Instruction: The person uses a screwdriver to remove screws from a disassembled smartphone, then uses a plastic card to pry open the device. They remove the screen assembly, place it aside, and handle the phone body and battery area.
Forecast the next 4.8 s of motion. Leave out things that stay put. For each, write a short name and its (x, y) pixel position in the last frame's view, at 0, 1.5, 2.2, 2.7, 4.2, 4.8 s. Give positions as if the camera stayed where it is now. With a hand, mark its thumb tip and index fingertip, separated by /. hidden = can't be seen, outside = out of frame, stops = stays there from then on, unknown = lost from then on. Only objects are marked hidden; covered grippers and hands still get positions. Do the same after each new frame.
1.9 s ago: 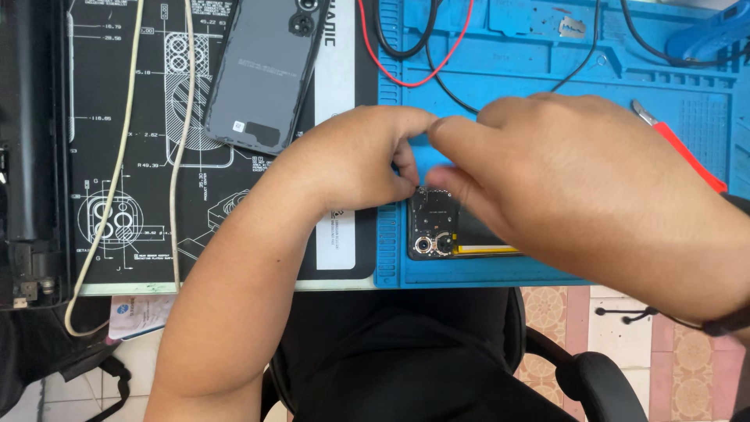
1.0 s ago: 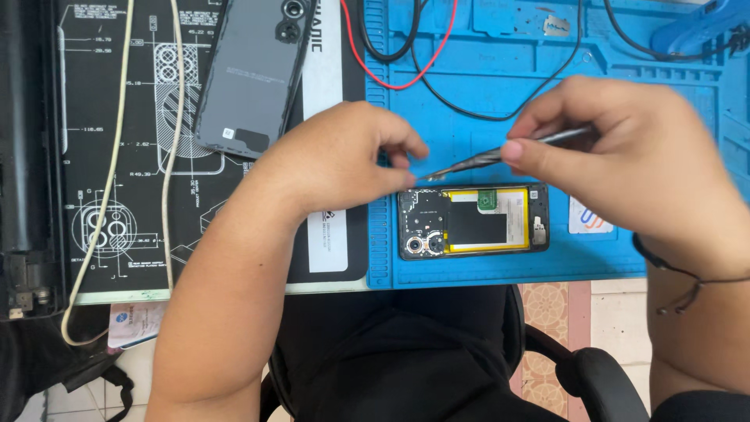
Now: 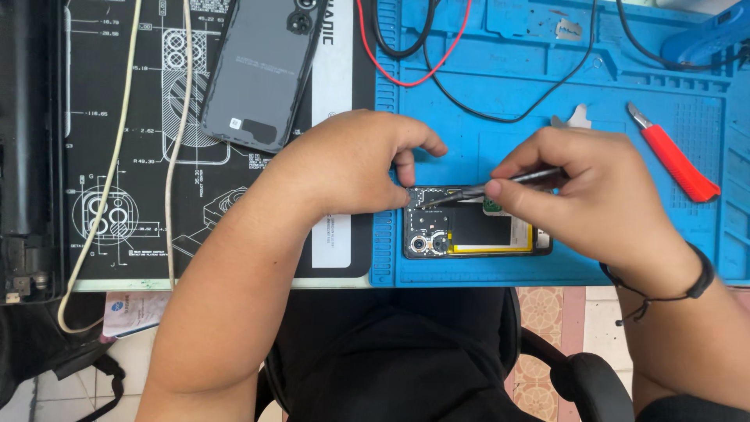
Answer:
dark gray precision screwdriver: (492, 189) hidden hidden (408, 214) hidden (411, 230)
left hand: (403, 204)/(442, 153) (390, 215)/(414, 176) (385, 220)/(415, 171) (382, 221)/(411, 168) (377, 220)/(405, 167) (374, 220)/(406, 168)
right hand: (500, 193)/(510, 180) (434, 236)/(406, 193) (422, 239)/(407, 203) (438, 230)/(421, 215) (431, 245)/(386, 200) (435, 248)/(418, 218)

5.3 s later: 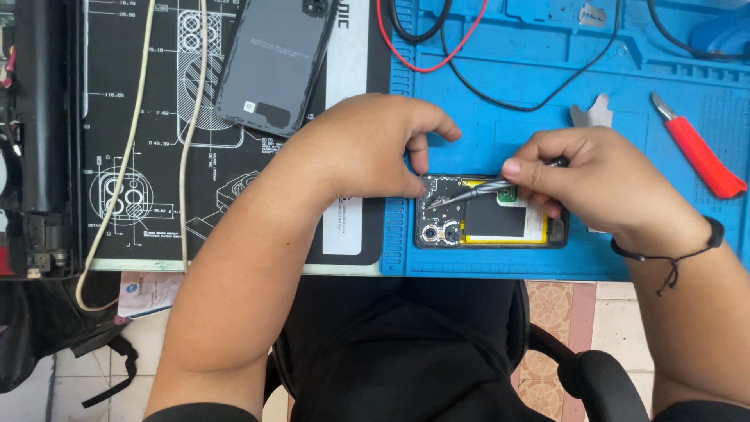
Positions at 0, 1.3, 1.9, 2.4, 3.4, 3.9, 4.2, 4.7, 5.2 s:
dark gray precision screwdriver: (497, 185) (493, 196) hidden hidden hidden hidden hidden hidden (508, 225)
right hand: (506, 167)/(506, 182) (493, 206)/(529, 188) (495, 225)/(471, 190) (489, 226)/(468, 193) (490, 238)/(512, 231) (492, 239)/(482, 204) (508, 237)/(465, 196) (492, 243)/(476, 190) (514, 236)/(517, 213)

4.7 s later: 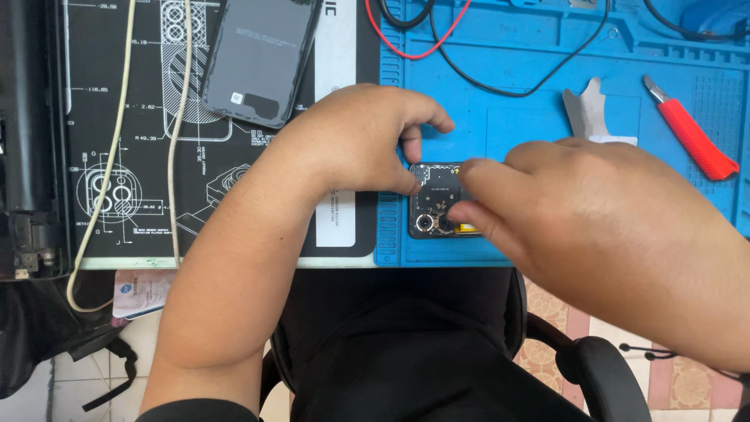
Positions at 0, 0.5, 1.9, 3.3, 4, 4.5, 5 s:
dark gray precision screwdriver: hidden (505, 217) hidden hidden (491, 225) (486, 224) (480, 224)
right hand: (489, 236)/(472, 184) (511, 229)/(513, 206) (481, 259)/(489, 247) (502, 249)/(447, 217) (508, 240)/(510, 216) (504, 240)/(519, 223) (533, 245)/(503, 221)

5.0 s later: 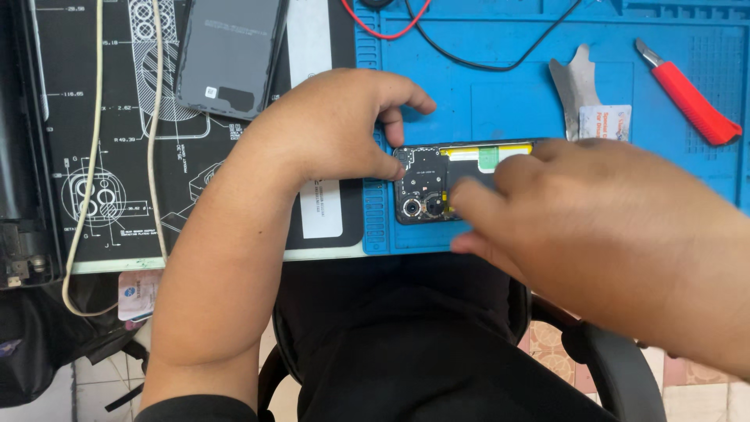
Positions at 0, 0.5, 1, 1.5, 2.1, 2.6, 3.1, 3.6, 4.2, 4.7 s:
dark gray precision screwdriver: (477, 211) (471, 211) (466, 212) (500, 206) (494, 196) (490, 200) (488, 185) (485, 194) (427, 199) hidden
right hand: (534, 230)/(500, 207) (502, 228)/(467, 190) (508, 240)/(478, 203) (517, 199)/(516, 195) (505, 197)/(500, 188) (506, 195)/(502, 186) (503, 178)/(505, 178) (496, 203)/(513, 174) (439, 221)/(478, 202) (498, 218)/(442, 195)

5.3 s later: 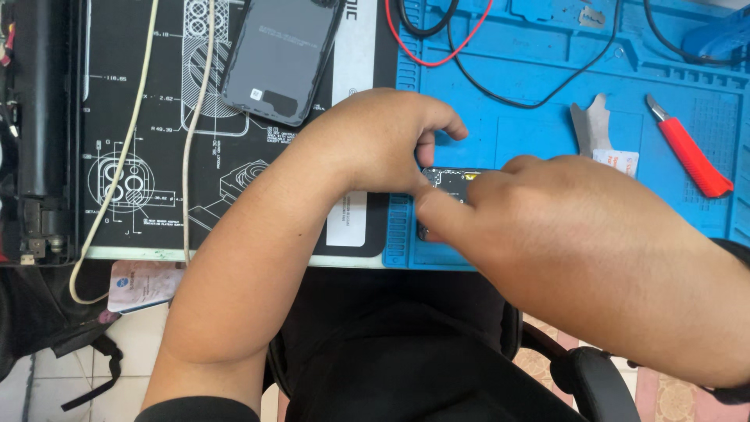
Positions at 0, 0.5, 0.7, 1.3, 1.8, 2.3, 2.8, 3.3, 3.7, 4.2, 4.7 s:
dark gray precision screwdriver: hidden hidden hidden hidden (489, 224) (483, 236) (478, 235) (500, 218) (484, 221) (492, 200) (505, 179)
left hand: (420, 195)/(456, 133) (419, 202)/(457, 133) (419, 200)/(454, 134) (415, 197)/(454, 137) (413, 198)/(453, 135) (416, 199)/(455, 134) (417, 199)/(455, 133) (417, 195)/(459, 132) (416, 196)/(456, 132) (412, 186)/(447, 125) (400, 222)/(425, 196)
right hand: (526, 260)/(447, 223) (474, 257)/(436, 205) (473, 261)/(453, 225) (502, 273)/(494, 257) (499, 241)/(507, 219) (491, 251)/(504, 231) (490, 251)/(504, 231) (503, 208)/(511, 208) (499, 222)/(494, 207) (518, 193)/(509, 191) (537, 179)/(527, 175)

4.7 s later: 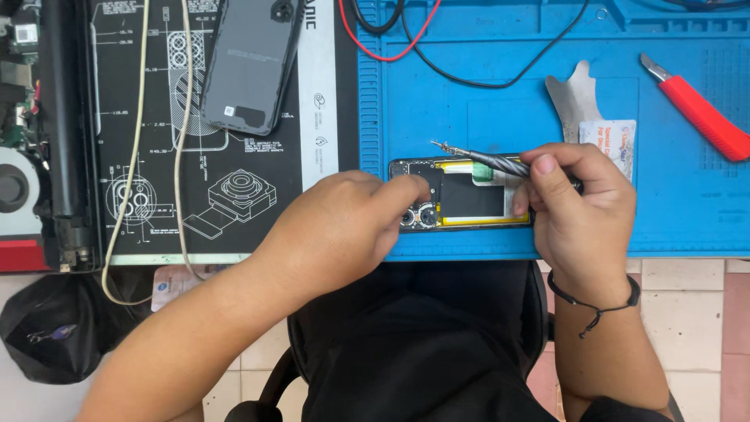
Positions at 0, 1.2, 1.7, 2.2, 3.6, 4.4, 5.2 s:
dark gray precision screwdriver: (509, 165) (468, 201) (468, 205) (470, 188) (466, 192) stops
left hand: (397, 217)/(418, 190) (396, 200)/(387, 185) (387, 230)/(387, 199) (393, 233)/(410, 201) (390, 227)/(380, 226) (381, 240)/(382, 224) (376, 231)/(377, 231)
right hand: (542, 162)/(533, 159) (480, 184)/(485, 180) (473, 206)/(487, 194) (479, 189)/(492, 183) (475, 194)/(491, 185) stops

